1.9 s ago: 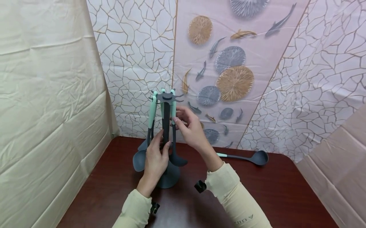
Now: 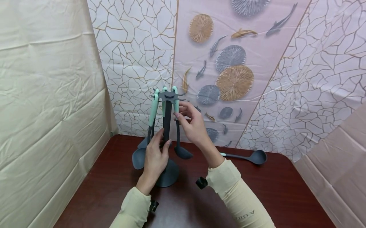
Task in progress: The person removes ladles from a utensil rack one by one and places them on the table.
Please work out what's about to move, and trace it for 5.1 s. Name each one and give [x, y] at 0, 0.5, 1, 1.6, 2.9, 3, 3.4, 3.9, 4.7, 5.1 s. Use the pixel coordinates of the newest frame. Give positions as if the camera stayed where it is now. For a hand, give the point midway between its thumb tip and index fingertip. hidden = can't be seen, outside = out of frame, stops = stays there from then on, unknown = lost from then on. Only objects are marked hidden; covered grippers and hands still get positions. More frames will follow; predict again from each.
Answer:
gray ladle with mint handle: [178, 125] [179, 125] [179, 124] [179, 124] [179, 123] [179, 123] [182, 123] [189, 123] [196, 126] [199, 127]
right hand: [180, 108] [181, 108] [181, 107] [181, 107] [182, 107] [182, 106] [186, 106] [192, 108] [201, 114] [204, 116]

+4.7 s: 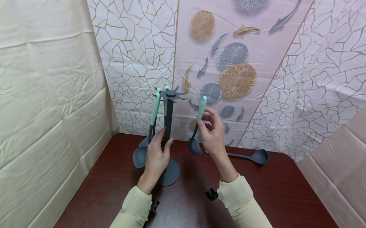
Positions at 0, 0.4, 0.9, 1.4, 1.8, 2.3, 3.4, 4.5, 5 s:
gray ladle with mint handle: [197, 125] [200, 127] [201, 129] [204, 131] [207, 133] [209, 136] [220, 141] [239, 140] [239, 142]
right hand: [203, 113] [205, 115] [207, 118] [211, 121] [214, 124] [214, 128] [225, 134] [239, 134] [235, 134]

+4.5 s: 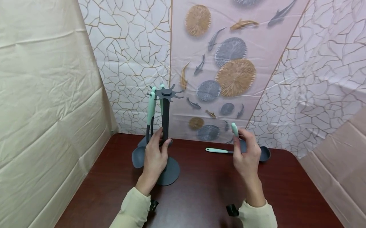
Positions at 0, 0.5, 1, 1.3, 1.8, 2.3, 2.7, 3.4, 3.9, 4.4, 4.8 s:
gray ladle with mint handle: [238, 139] [238, 141] [240, 142] [241, 142] [242, 143] [242, 147] [243, 148] [243, 151] [242, 152] stops
right hand: [238, 132] [234, 133] [234, 133] [234, 134] [232, 135] [228, 137] [228, 139] [227, 141] [227, 144] [226, 148] [226, 149]

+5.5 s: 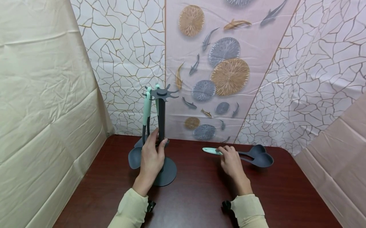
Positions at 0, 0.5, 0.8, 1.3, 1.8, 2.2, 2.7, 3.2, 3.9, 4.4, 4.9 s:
gray ladle with mint handle: [237, 156] [237, 159] [238, 160] [238, 163] stops
right hand: [222, 152] [222, 154] [221, 156] [221, 158] [221, 159] [221, 160] [221, 160] [221, 160] [220, 154] [219, 150] [219, 147]

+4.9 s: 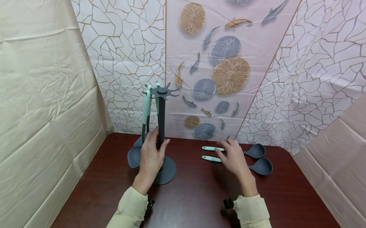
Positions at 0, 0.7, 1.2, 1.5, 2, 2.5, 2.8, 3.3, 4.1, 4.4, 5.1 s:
gray utensil rack: [161, 127] [160, 127] [157, 127] [154, 126] [150, 125] [149, 124] [149, 125] [154, 126] [154, 126] [150, 125] [150, 125]
left hand: [169, 133] [167, 132] [165, 132] [163, 130] [159, 128] [156, 129] [156, 129] [161, 131] [161, 130] [158, 130] [157, 130]
right hand: [219, 146] [219, 142] [219, 141] [218, 141] [217, 140] [216, 140] [216, 140] [214, 140] [213, 140] [211, 140] [205, 141]

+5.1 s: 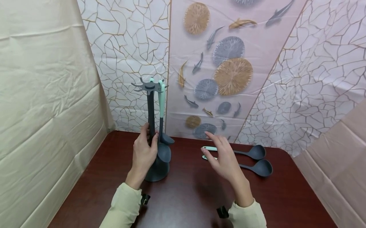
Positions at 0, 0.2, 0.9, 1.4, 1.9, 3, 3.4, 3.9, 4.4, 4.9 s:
right hand: [206, 141] [205, 140] [196, 136] [187, 131] [181, 126] [174, 112] [171, 108] [169, 104] [166, 101] [166, 102]

